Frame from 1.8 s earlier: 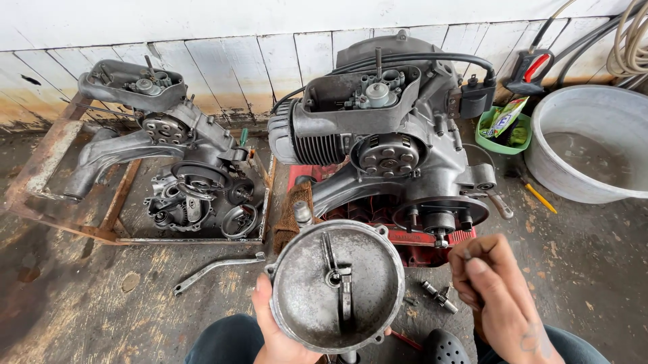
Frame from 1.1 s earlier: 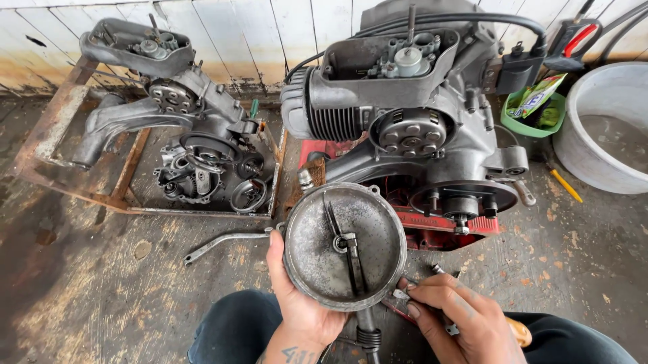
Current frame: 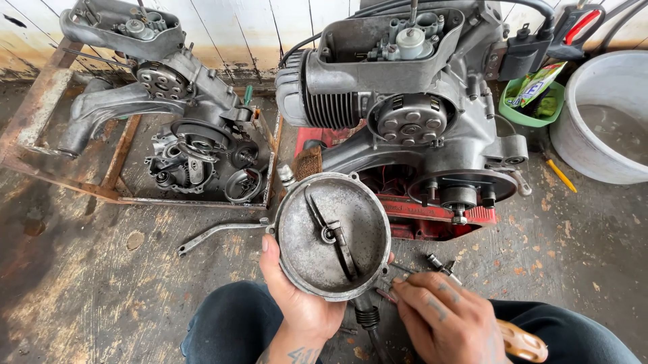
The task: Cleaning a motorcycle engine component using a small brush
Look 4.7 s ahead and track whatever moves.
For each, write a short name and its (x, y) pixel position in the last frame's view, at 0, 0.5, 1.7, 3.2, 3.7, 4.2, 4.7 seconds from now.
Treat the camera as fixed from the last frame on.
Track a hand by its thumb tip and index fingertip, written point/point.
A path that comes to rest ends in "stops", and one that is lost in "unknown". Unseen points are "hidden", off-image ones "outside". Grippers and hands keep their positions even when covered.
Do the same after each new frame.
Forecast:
round metal clutch cover: (332, 236) (327, 238) (329, 240) (347, 242) stops
small tool with orange-brown handle: (520, 342) (520, 341) (525, 335) (495, 311) (501, 326) (510, 320) (514, 320)
left hand: (265, 241)/(316, 199) (256, 254)/(309, 203) (257, 255)/(307, 207) (311, 236)/(354, 217) (346, 248)/(342, 218) (345, 245)/(341, 219) (346, 243)/(347, 224)
right hand: (403, 297)/(399, 286) (399, 294)/(399, 287) (406, 295)/(405, 285) (392, 310)/(387, 293) (396, 313)/(392, 300) stops

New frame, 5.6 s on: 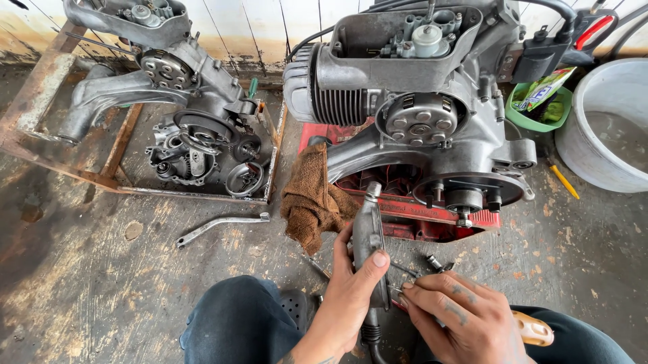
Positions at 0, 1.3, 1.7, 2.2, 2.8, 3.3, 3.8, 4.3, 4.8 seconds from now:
round metal clutch cover: (369, 246) (394, 266) (401, 275) (408, 279) (408, 282) (406, 284) (403, 281) (406, 283) (410, 285)
small tool with orange-brown handle: (532, 329) (571, 319) (592, 318) (611, 322) (635, 320) (632, 323) (620, 323) (622, 316) (624, 313)
left hand: (382, 256)/(358, 223) (404, 279)/(397, 242) (416, 296)/(399, 241) (425, 311)/(408, 243) (429, 320)/(410, 245) (425, 324)/(408, 248) (422, 319)/(407, 245) (422, 320)/(408, 245) (420, 325)/(415, 248)
right hand: (410, 305)/(410, 294) (437, 292)/(432, 275) (453, 279)/(451, 263) (464, 286)/(460, 266) (470, 292)/(463, 273) (470, 297)/(464, 278) (462, 302)/(458, 288) (467, 288)/(462, 274) (468, 286)/(464, 271)

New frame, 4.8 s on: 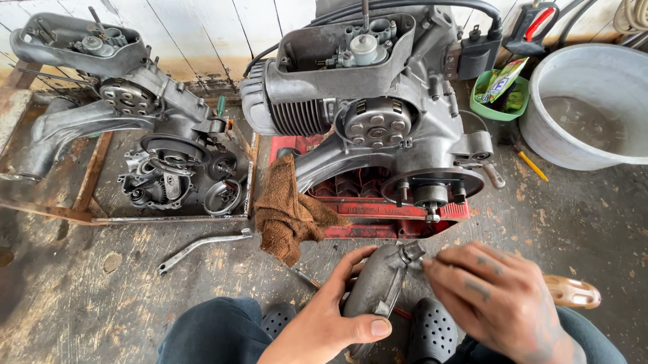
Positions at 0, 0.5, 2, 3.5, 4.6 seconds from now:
small tool with orange-brown handle: (570, 292) (565, 292) (545, 319) (550, 304) (553, 317)
left hand: (384, 327)/(383, 250) (381, 326)/(385, 252) (346, 312)/(380, 243) (355, 304)/(380, 251) (376, 325)/(377, 241)
right hand: (433, 282)/(427, 268) (432, 279)/(426, 265) (430, 272)/(430, 255) (428, 273)/(428, 258) (430, 267)/(421, 243)

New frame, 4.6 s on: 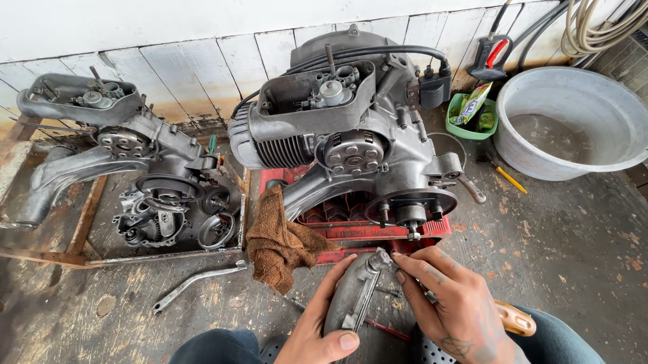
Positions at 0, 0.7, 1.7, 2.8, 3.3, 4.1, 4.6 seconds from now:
round metal clutch cover: (352, 298) (357, 297) (358, 294) (365, 312) (355, 313) (285, 287) (256, 293)
small tool with orange-brown handle: (514, 318) (526, 323) (535, 340) (431, 272) (477, 294) (435, 255) (366, 276)
left hand: (354, 337)/(357, 260) (369, 340)/(356, 259) (377, 339)/(351, 256) (340, 316)/(363, 276) (338, 309)/(354, 278) (218, 293)/(269, 251) (192, 301)/(245, 260)
right hand: (406, 281)/(396, 259) (411, 283)/(402, 263) (406, 294)/(396, 268) (390, 282)/(388, 270) (387, 281)/(384, 266) (407, 261)/(401, 250) (365, 291)/(357, 295)

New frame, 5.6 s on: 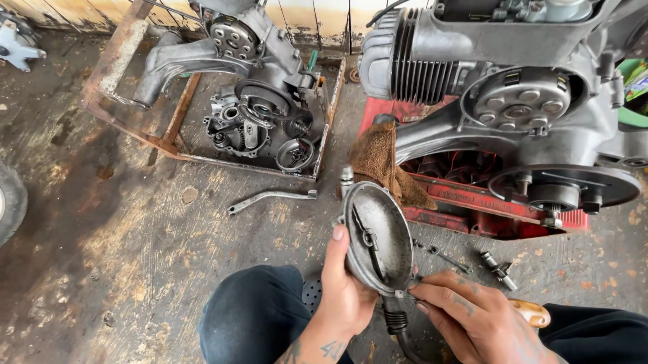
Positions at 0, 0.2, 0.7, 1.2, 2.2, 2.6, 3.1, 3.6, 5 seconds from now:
round metal clutch cover: (379, 239) (379, 239) (375, 239) (375, 240) (382, 236) (388, 245) (395, 249) (393, 250) (404, 260)
small tool with orange-brown handle: (529, 313) (533, 316) (537, 304) (545, 298) (548, 342) (555, 347) (571, 325) (577, 318) (598, 281)
left hand: (339, 230)/(386, 217) (358, 233)/(380, 215) (383, 238)/(356, 210) (383, 239)/(361, 210) (385, 240)/(376, 207) (405, 255)/(372, 209) (408, 259)/(385, 216) (409, 259)/(383, 216) (414, 264)/(399, 230)
right hand: (428, 314)/(413, 292) (429, 318)/(418, 295) (437, 312)/(421, 286) (442, 306)/(430, 288) (433, 307)/(420, 290) (439, 301)/(429, 280) (449, 295)/(438, 273) (449, 303)/(432, 277) (466, 310)/(448, 276)

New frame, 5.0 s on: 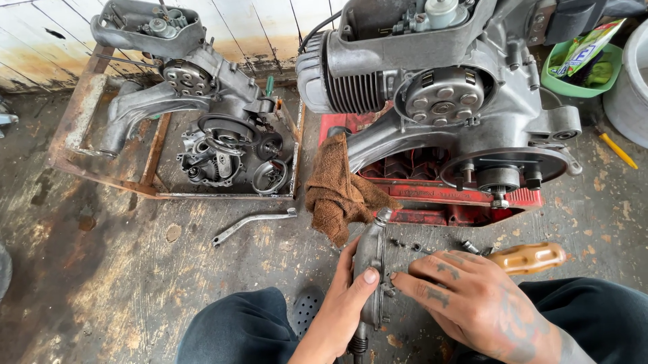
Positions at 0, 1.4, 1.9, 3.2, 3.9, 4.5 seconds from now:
round metal clutch cover: (370, 267) (370, 275) (370, 276) (377, 280) (373, 280) (338, 261)
small tool with orange-brown handle: (526, 259) (530, 311) (539, 320) (550, 270) (559, 293) (447, 251)
left hand: (372, 270)/(366, 238) (369, 288)/(371, 235) (373, 285)/(373, 235) (381, 288)/(380, 245) (343, 272)/(372, 244) (272, 255)/(339, 224)
right hand: (421, 306)/(397, 276) (418, 285)/(407, 268) (418, 297)/(406, 276) (432, 333)/(399, 287) (452, 254)/(445, 230) (455, 267)/(447, 246)

